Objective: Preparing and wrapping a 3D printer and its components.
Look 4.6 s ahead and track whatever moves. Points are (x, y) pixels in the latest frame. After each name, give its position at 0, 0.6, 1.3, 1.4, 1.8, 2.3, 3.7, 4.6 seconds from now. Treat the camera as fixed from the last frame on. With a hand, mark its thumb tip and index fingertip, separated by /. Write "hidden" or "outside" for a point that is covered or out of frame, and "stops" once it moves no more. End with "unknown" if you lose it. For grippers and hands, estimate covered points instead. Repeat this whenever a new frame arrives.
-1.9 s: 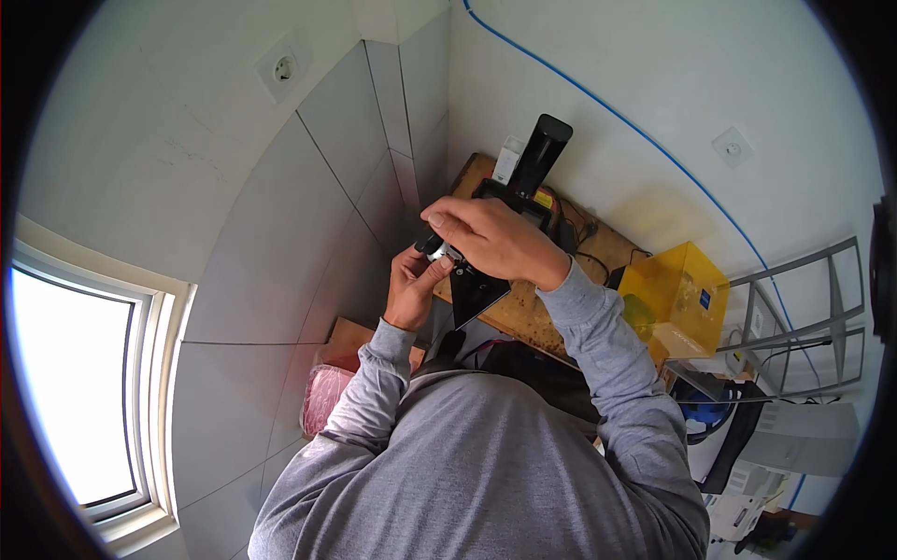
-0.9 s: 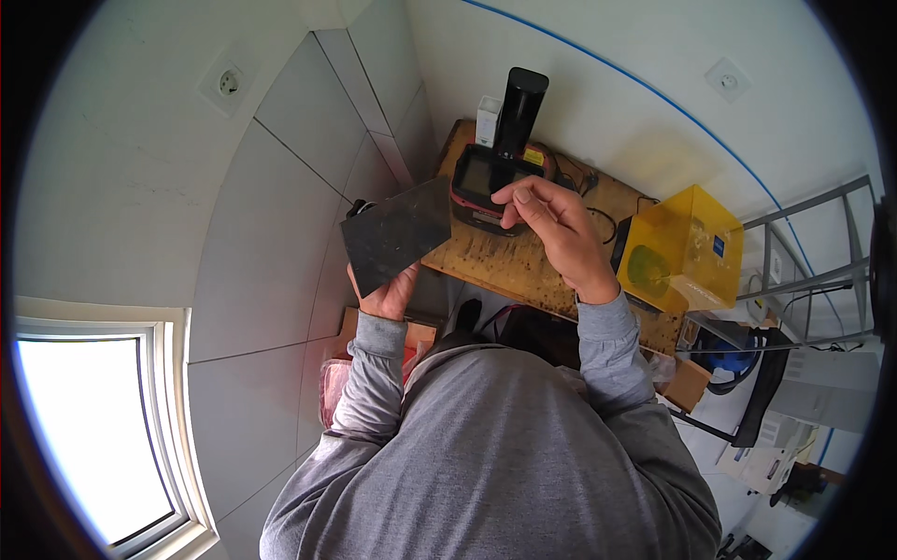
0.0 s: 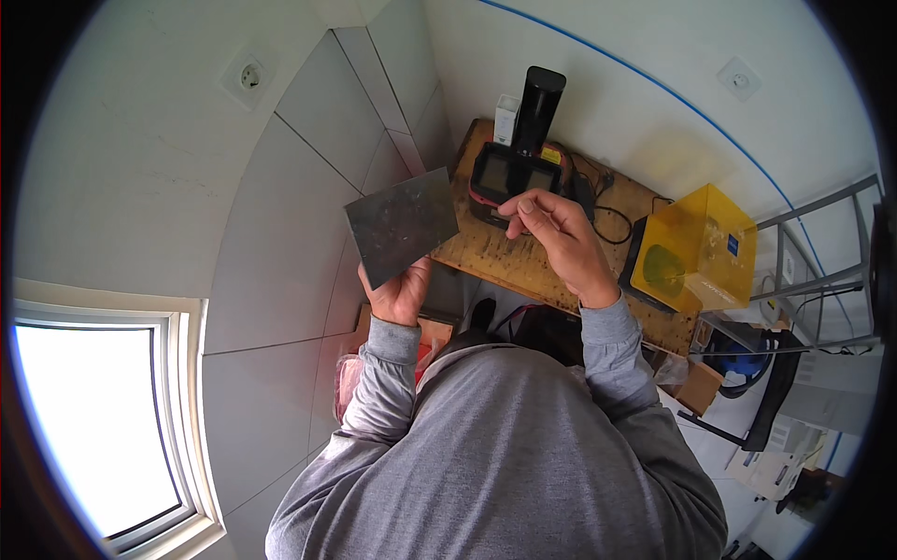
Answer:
black printer build plate with knob: (402, 227) (459, 239) (482, 224) (482, 224) (506, 205) (524, 181) (525, 175) (521, 173)
left hand: (365, 234)/(382, 213) (450, 235)/(430, 217) (495, 244)/(483, 217) (498, 243)/(484, 215) (516, 221)/(500, 194) (538, 198)/(520, 172) (534, 189)/(521, 167) (535, 187)/(520, 166)
right hand: (521, 202)/(504, 215) (492, 229)/(502, 207) (496, 250)/(515, 230) (497, 250)/(518, 232) (508, 212)/(516, 187) (541, 189)/(536, 159) (524, 176)/(536, 153) (525, 175)/(532, 165)

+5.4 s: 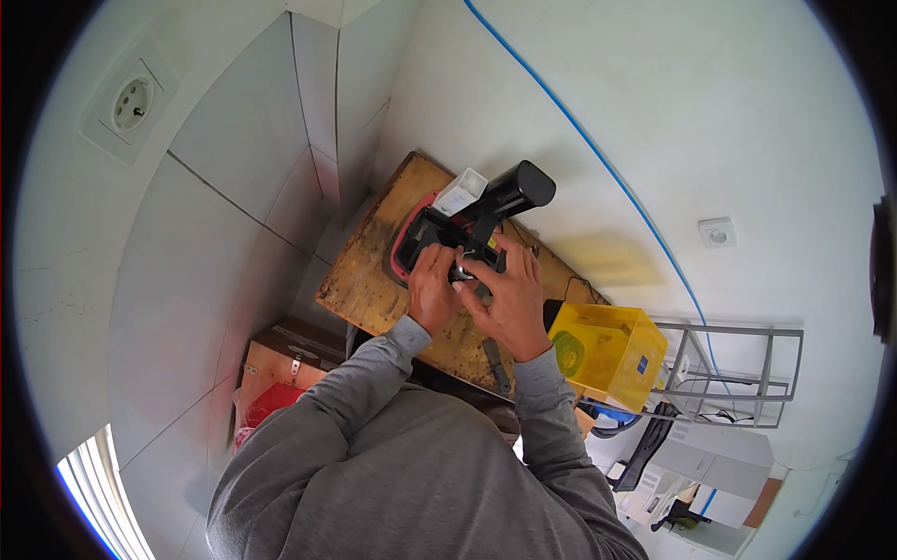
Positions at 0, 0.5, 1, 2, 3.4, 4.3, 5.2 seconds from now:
left hand: (469, 281)/(461, 251) (468, 277)/(460, 250) (470, 280)/(461, 250) (471, 272)/(465, 244) (483, 266)/(467, 240) (478, 266)/(465, 240) (473, 263)/(463, 238)
right hand: (465, 283)/(478, 276) (469, 282)/(474, 267) (463, 283)/(472, 267) (471, 279)/(479, 269) (486, 268)/(492, 248) (486, 267)/(489, 243) (476, 266)/(487, 238)

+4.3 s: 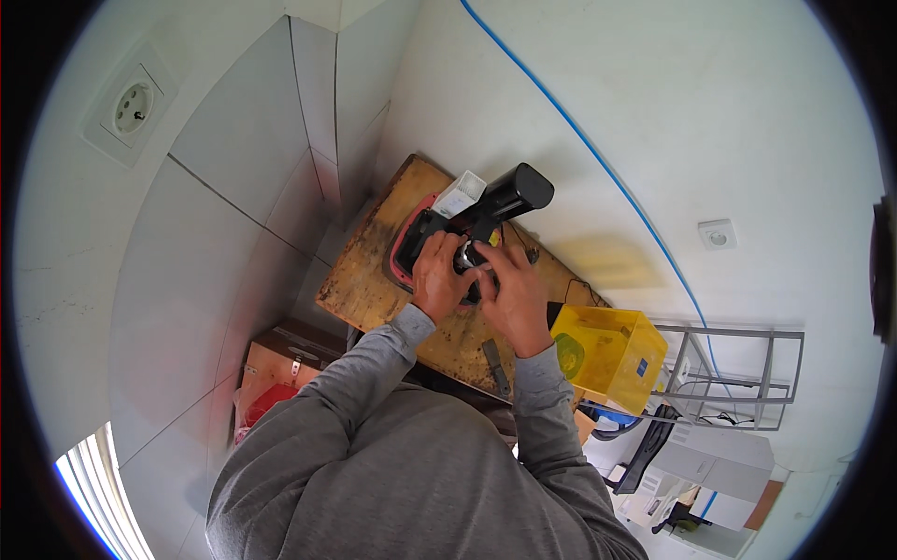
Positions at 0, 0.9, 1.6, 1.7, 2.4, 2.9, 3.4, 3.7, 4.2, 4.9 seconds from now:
left hand: (475, 268)/(462, 243) (469, 265)/(460, 241) (462, 262)/(455, 241) (458, 257)/(453, 242) (456, 263)/(454, 241) (458, 261)/(454, 240) (464, 262)/(456, 235) (453, 312)/(454, 275) (498, 504)/(521, 484) (474, 543)/(496, 526)
right hand: (482, 269)/(484, 246) (472, 268)/(483, 240) (467, 264)/(475, 235) (463, 267)/(469, 238) (464, 271)/(482, 242) (458, 266)/(482, 246) (463, 275)/(487, 253) (473, 356)/(471, 352) (497, 406)/(477, 435) (473, 475)/(463, 490)

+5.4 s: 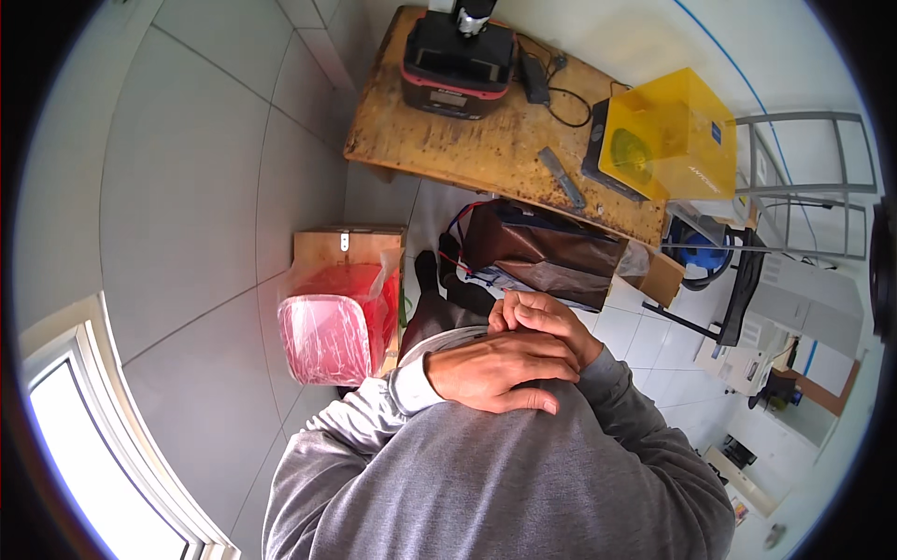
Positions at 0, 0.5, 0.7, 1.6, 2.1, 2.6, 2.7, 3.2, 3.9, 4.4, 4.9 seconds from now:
left hand: (552, 414)/(577, 379) (530, 440)/(549, 411) (525, 449)/(552, 419) (618, 450)/(630, 426) (646, 443)/(653, 421) (653, 443)/(659, 420) (655, 443)/(659, 419) (657, 444)/(659, 420) (657, 441)/(659, 422) stops
right hand: (520, 309)/(517, 327) (492, 344)/(489, 349) (491, 355)/(481, 355) (592, 374)/(570, 368) (620, 377)/(598, 369) (624, 383)/(605, 383) (624, 383)/(606, 384) (627, 384)/(607, 383) (628, 380)/(612, 380) (626, 375)/(611, 375) (627, 373)/(609, 371)

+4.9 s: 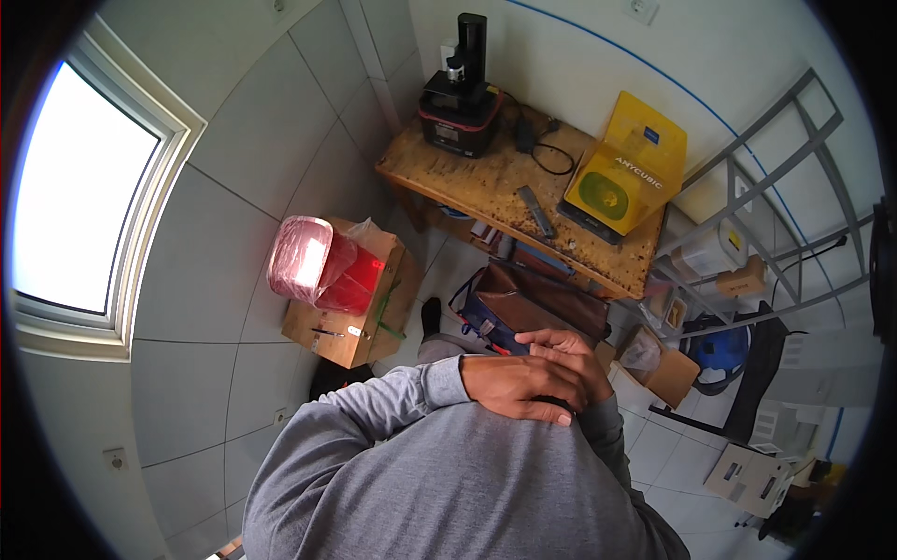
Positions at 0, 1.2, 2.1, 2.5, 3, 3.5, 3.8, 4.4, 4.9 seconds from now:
left hand: (564, 427)/(576, 414) (569, 416)/(582, 404) (590, 207)/(579, 195) (624, 189)/(599, 158) (626, 193)/(605, 160) (622, 202)/(603, 159) (602, 194)/(587, 173) (429, 286)/(422, 282) (432, 315)/(427, 311)
right hand: (540, 347)/(520, 342) (541, 343)/(521, 340) (693, 221)/(687, 229) (684, 187)/(676, 201) (686, 195)/(679, 208) (682, 189)/(675, 203) (688, 197)/(678, 212) (562, 343)/(560, 346) (556, 385)/(551, 385)

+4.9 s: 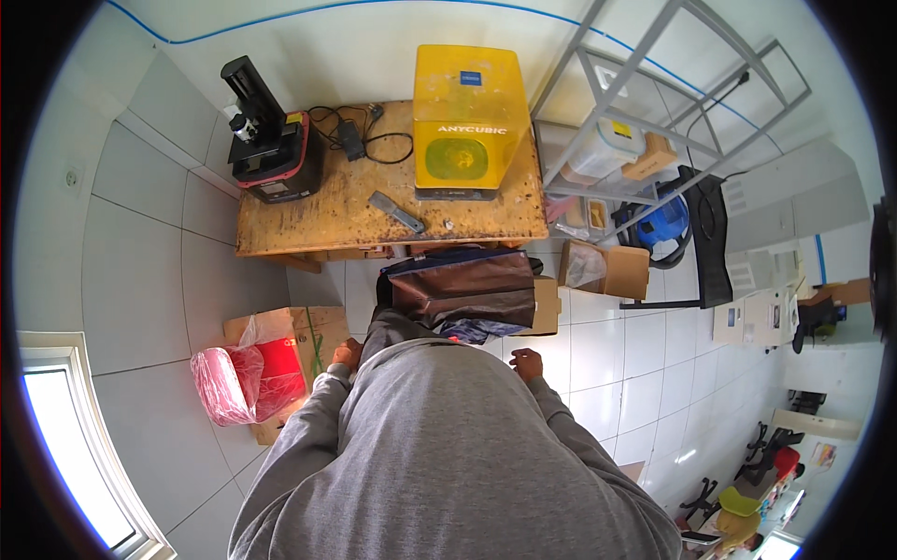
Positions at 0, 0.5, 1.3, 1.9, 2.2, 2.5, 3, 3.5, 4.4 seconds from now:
left hand: (366, 352)/(361, 350) (362, 350)/(354, 353) (371, 352)/(363, 353) (375, 355)/(369, 356) (375, 357)/(370, 356) (375, 359)/(370, 361) (370, 350)/(366, 355) (349, 317)/(345, 323) (354, 320)/(351, 327)
right hand: (513, 352)/(509, 353) (501, 365)/(498, 366) (507, 367)/(503, 370) (510, 371)/(512, 372) (511, 366)/(512, 367) (508, 366)/(508, 367) (502, 354)/(506, 354) (457, 279)/(457, 288) (449, 268)/(451, 270)

